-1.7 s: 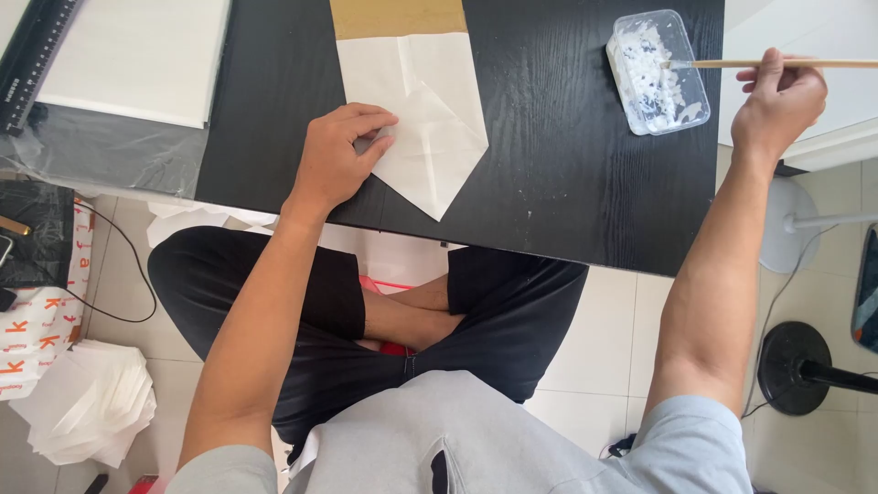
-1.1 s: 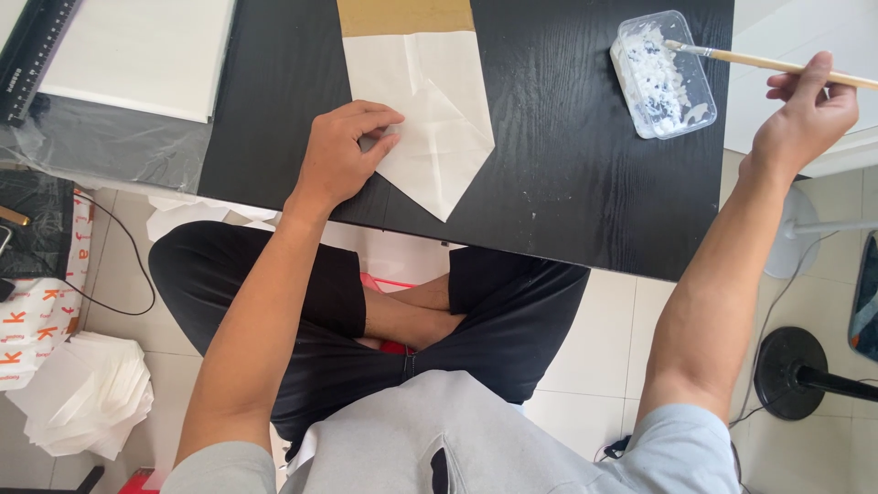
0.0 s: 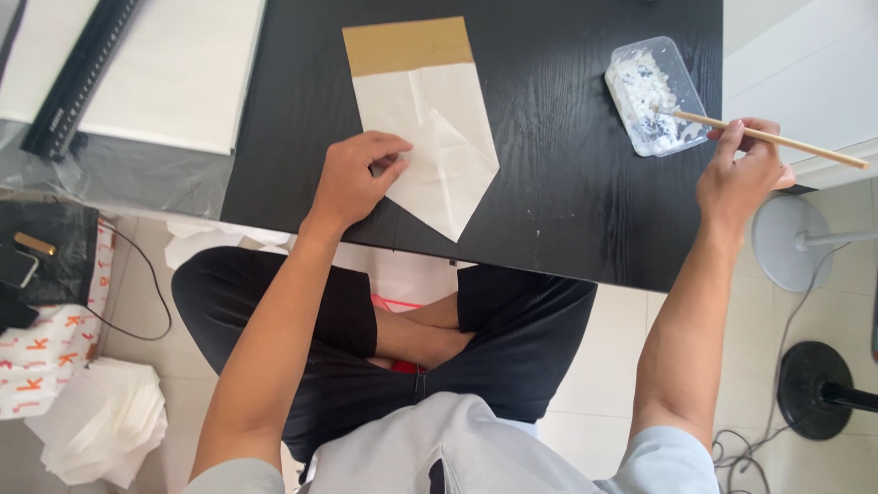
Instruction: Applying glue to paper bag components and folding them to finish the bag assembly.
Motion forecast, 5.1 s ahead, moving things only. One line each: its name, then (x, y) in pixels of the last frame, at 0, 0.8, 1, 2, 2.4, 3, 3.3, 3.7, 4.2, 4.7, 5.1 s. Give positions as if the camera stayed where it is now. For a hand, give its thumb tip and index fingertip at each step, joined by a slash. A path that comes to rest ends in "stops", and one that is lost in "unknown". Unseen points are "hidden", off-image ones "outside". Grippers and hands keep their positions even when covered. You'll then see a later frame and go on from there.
wooden-handled glue brush: (760, 136) (727, 83) (733, 82) (743, 61) (733, 50) (749, 43) (747, 43) (773, 48) (768, 69) (773, 70) (741, 101)
clear plastic tub of white glue: (656, 96) (647, 103) (647, 103) (647, 103) (647, 103) (650, 101) (651, 104) (658, 115) (658, 109) (645, 117) (645, 117)
right hand: (742, 119)/(734, 120) (705, 69)/(701, 72) (710, 66)/(705, 68) (715, 55)/(710, 53) (704, 46)/(702, 52) (733, 36)/(725, 39) (730, 34)/(722, 39) (775, 37)/(767, 40) (783, 57)/(774, 52) (816, 78)/(799, 72) (761, 115)/(762, 102)

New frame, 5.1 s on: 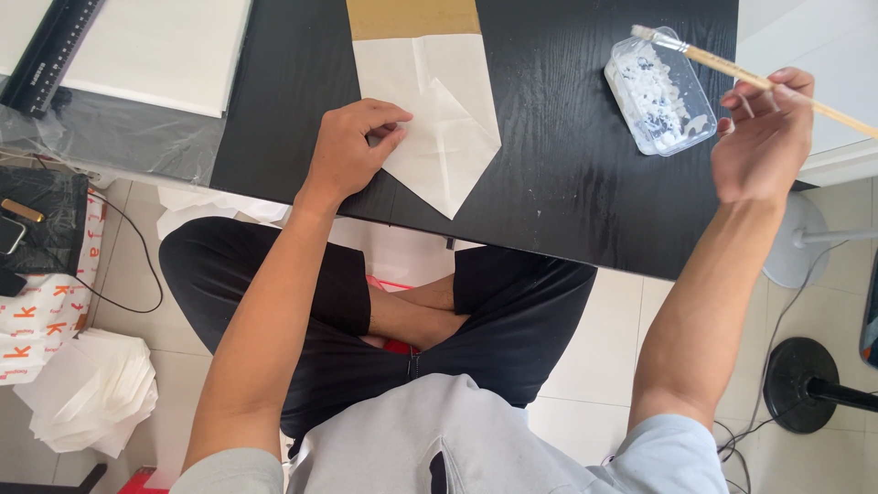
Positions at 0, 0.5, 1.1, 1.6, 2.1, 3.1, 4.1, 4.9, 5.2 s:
wooden-handled glue brush: (757, 81) (565, 157) (531, 171) (525, 176) (532, 171) (540, 168) (522, 178) (604, 60) (590, 61)
right hand: (778, 96)/(780, 81) (562, 159)/(569, 151) (524, 167)/(530, 167) (516, 174)/(523, 173) (529, 171)/(534, 171) (537, 169)/(546, 170) (510, 174)/(517, 176) (618, 52)/(611, 60) (603, 50)/(591, 52)

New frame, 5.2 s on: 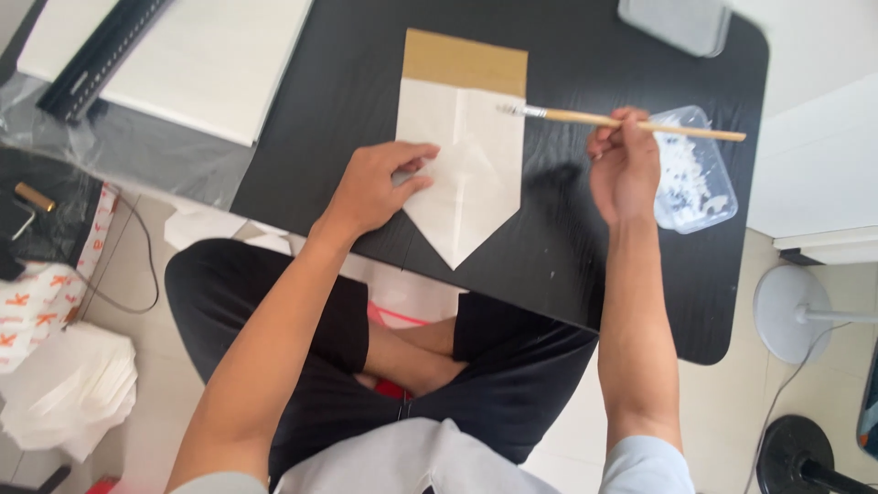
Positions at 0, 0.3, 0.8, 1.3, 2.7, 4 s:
wooden-handled glue brush: (620, 123) (625, 122) (614, 138) (616, 134) (637, 112) (635, 115)
right hand: (634, 115)/(621, 115) (630, 122)/(625, 114) (602, 139)/(597, 136) (596, 136)/(593, 131) (609, 107)/(598, 114) (602, 114)/(592, 119)

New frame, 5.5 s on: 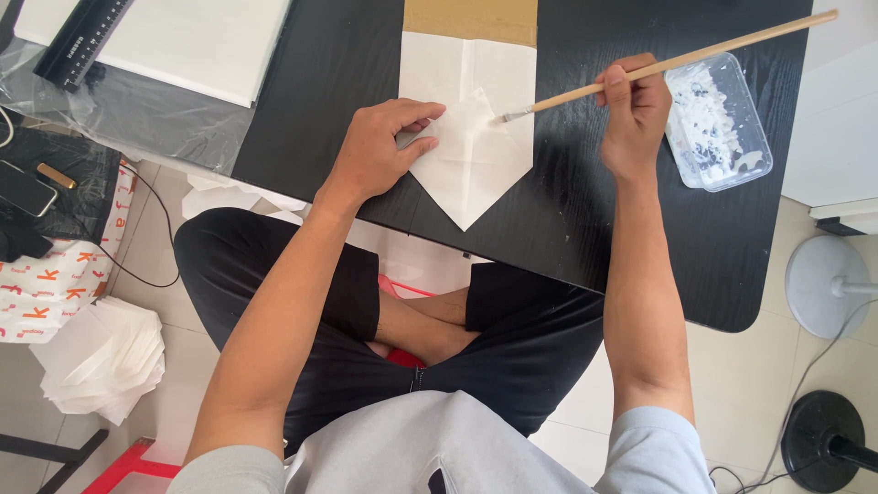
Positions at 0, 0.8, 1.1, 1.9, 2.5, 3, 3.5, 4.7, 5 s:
wooden-handled glue brush: (658, 67) (659, 99) (657, 96) (661, 85) (817, 192) (792, 186) (758, 192) stops
right hand: (615, 70)/(608, 79) (606, 85)/(608, 88) (601, 77)/(599, 87) (609, 74)/(605, 77) (791, 180)/(803, 170) (759, 167)/(769, 155) (765, 228)/(830, 223) (492, 160)/(518, 86) (483, 160)/(488, 115)

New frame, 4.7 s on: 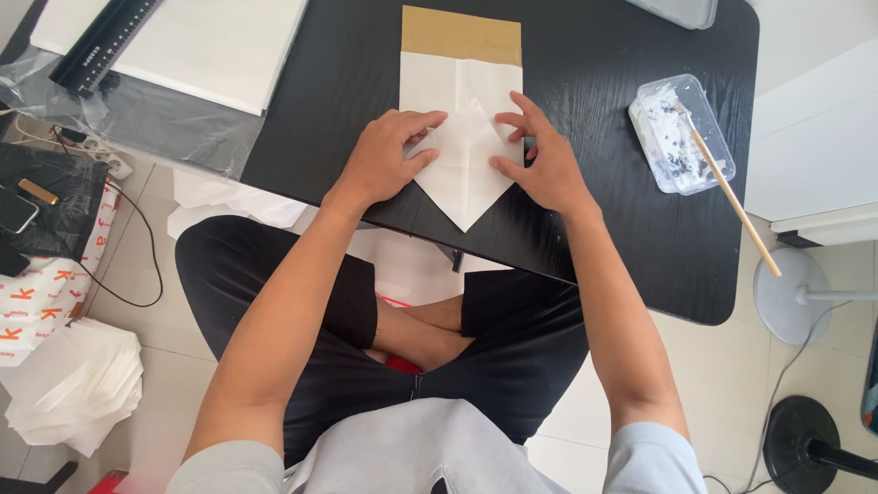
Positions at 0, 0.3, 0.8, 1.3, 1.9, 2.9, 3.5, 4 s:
left hand: (432, 154)/(441, 117) (437, 152)/(450, 121) (440, 156)/(452, 161) (443, 160)/(456, 167) (437, 158)/(460, 163) (436, 167)/(452, 155) (445, 174)/(465, 174) (445, 168)/(465, 159)
right hand: (494, 161)/(516, 93) (486, 161)/(490, 120) (490, 167)/(474, 159) (495, 169)/(470, 168) (513, 176)/(481, 160) (486, 188)/(475, 167) (484, 189)/(477, 178) (518, 161)/(522, 128)

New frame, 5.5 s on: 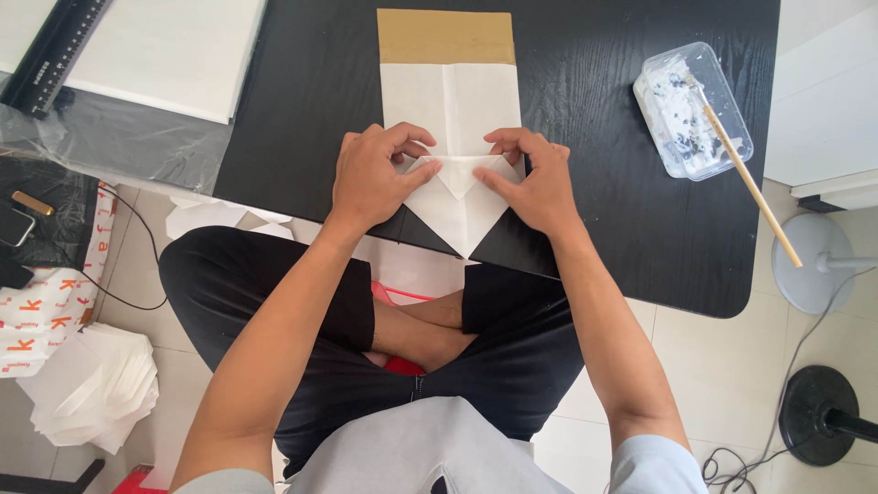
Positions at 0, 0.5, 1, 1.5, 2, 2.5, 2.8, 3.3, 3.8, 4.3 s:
wooden-handled glue brush: (742, 169) (742, 169) (742, 169) (742, 169) (742, 169) (742, 169) (742, 169) (742, 169) (786, 147) (820, 116)
left hand: (437, 164)/(431, 149) (436, 164)/(428, 150) (425, 150)/(419, 143) (438, 229)/(437, 195) (439, 253)/(448, 209) (433, 262)/(458, 239) (433, 264)/(458, 249) (442, 254)/(454, 216) (442, 246)/(453, 204) (444, 252)/(433, 194)
right hand: (476, 174)/(486, 144) (452, 193)/(476, 140) (501, 216)/(497, 196) (476, 256)/(477, 209) (469, 281)/(456, 234) (469, 285)/(472, 215) (473, 275)/(478, 208) (642, 214)/(671, 199) (785, 143)/(795, 126) (853, 99)/(836, 101)

